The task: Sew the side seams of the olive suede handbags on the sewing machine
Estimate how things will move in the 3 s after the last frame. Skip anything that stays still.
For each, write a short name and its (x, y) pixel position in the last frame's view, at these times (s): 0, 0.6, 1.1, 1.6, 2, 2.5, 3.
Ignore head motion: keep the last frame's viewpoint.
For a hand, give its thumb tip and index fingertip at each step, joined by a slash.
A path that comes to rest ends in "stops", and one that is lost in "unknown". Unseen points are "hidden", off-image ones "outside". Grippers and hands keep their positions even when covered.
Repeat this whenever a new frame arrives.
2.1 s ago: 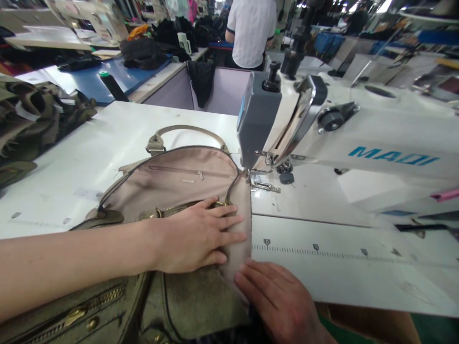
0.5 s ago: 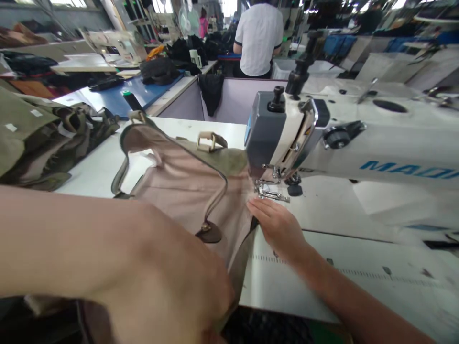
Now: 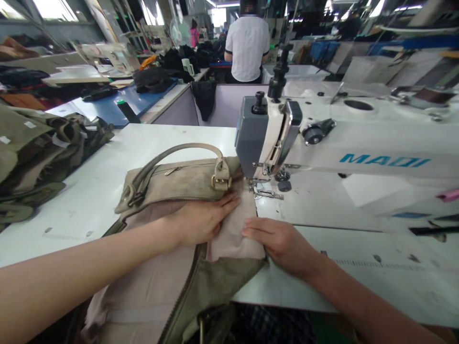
olive suede handbag: (179, 244) (174, 235) (177, 228) (173, 224) (174, 222) (183, 193) (188, 175)
left hand: (217, 219)/(238, 198) (238, 224)/(221, 230) (203, 311)/(242, 270) (208, 305)/(240, 281) (221, 298)/(243, 280) (225, 244)/(242, 233) (227, 212)/(243, 211)
right hand: (260, 232)/(242, 235) (257, 242)/(236, 240) (254, 287)/(240, 293) (255, 304)/(236, 295) (259, 297)/(240, 288) (257, 248)/(241, 241) (257, 219)/(245, 210)

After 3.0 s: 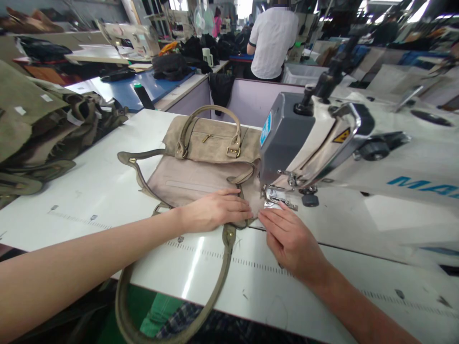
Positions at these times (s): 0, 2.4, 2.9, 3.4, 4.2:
olive suede handbag: hidden outside hidden hidden (142, 257)
left hand: (237, 217)/(254, 218) outside unknown

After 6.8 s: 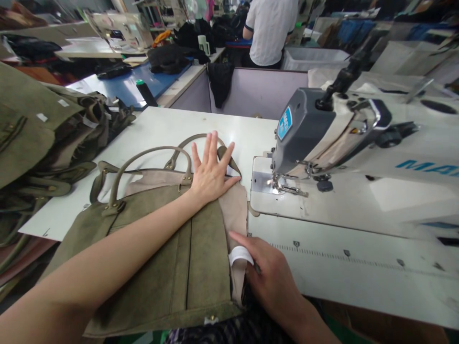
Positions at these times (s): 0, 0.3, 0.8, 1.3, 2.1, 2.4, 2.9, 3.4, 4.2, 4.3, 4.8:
olive suede handbag: (165, 248) (165, 245) (162, 246) (163, 249) (160, 252) (180, 234) (202, 224) (201, 224) (205, 207) (203, 206) (197, 214)
left hand: (239, 176)/(234, 144) (237, 176)/(250, 171) (238, 193)/(230, 180) (239, 195)/(227, 182) (235, 188)/(233, 183) (252, 180)/(247, 171) (266, 178)/(262, 171) (268, 179)/(268, 172) (268, 206)/(271, 210) (263, 231)/(249, 230) (252, 263)/(238, 266)
right hand: (243, 257)/(228, 238) (236, 252)/(229, 253) (236, 259)/(223, 258) (240, 268)/(228, 256) (248, 283)/(228, 269) (262, 263)/(244, 251) (287, 264)/(266, 252) (280, 266)/(263, 250) (283, 251)/(263, 239) (282, 259)/(261, 244) (276, 262)/(264, 258)

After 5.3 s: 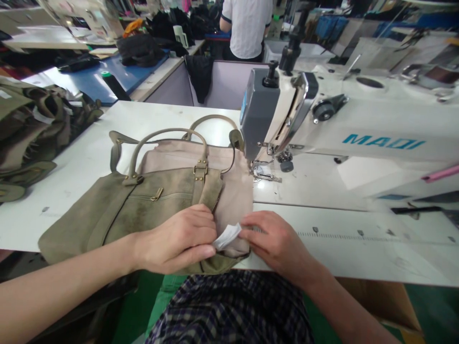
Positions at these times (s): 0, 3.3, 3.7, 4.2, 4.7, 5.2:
olive suede handbag: (166, 205) (183, 229) (179, 231) (185, 226) (184, 210) (189, 187)
left hand: (216, 253)/(202, 260) (225, 213)/(233, 201) (261, 244)/(284, 248) (220, 207)/(237, 199) (227, 178)/(240, 174) (230, 160)/(237, 160)
right hand: (246, 236)/(237, 235) (254, 230)/(237, 222) (243, 248)/(229, 237) (247, 254)/(232, 239) (252, 219)/(235, 210) (257, 205)/(238, 197)

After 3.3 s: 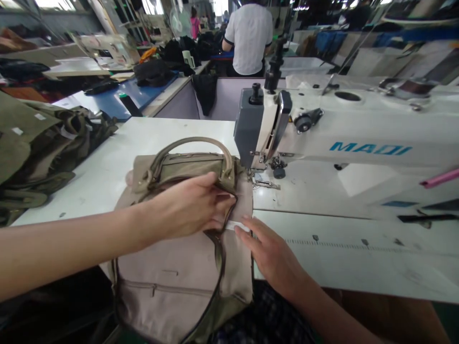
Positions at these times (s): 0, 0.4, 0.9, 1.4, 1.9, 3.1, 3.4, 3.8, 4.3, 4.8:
olive suede handbag: (183, 234) (178, 236) (185, 232) (185, 217) (190, 194) (184, 190) (183, 191) (180, 191) (179, 194) (181, 195)
left hand: (222, 219)/(231, 208) (255, 250)/(278, 254) (219, 214)/(236, 207) (227, 186)/(239, 182) (230, 169)/(237, 169) (236, 185)/(240, 184) (237, 186)/(240, 184) (236, 186)/(239, 184) (249, 197)/(237, 188) (241, 186)/(236, 174)
right hand: (251, 237)/(235, 228) (241, 255)/(227, 244) (244, 261)/(229, 246) (250, 227)/(234, 217) (256, 212)/(237, 204) (251, 213)/(236, 204) (251, 212)/(237, 205) (251, 212)/(236, 205) (246, 218)/(232, 212) (247, 219)/(232, 213)

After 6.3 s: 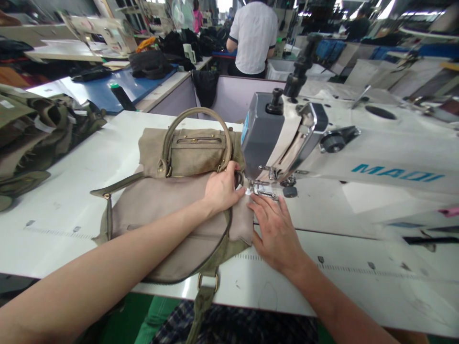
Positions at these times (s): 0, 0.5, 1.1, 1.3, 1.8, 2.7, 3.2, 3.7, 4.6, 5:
olive suede handbag: (181, 199) (180, 199) (182, 194) (183, 195) (178, 206) (185, 195) (189, 175) (198, 160) (85, 250) (74, 254)
left hand: (242, 187)/(238, 172) (242, 187)/(238, 172) (244, 182)/(238, 166) (236, 194)/(234, 165) (205, 280)/(229, 245) (223, 242)/(240, 235) (226, 209)/(243, 206) (223, 188)/(244, 179) (178, 182)/(177, 174) (130, 198)/(123, 182)
right hand: (253, 226)/(246, 207) (254, 224)/(239, 217) (254, 222)/(240, 215) (255, 258)/(235, 245) (241, 260)/(235, 257) (258, 254)/(241, 243) (256, 225)/(242, 208) (257, 224)/(247, 207) (220, 232)/(209, 214) (203, 285)/(183, 258)

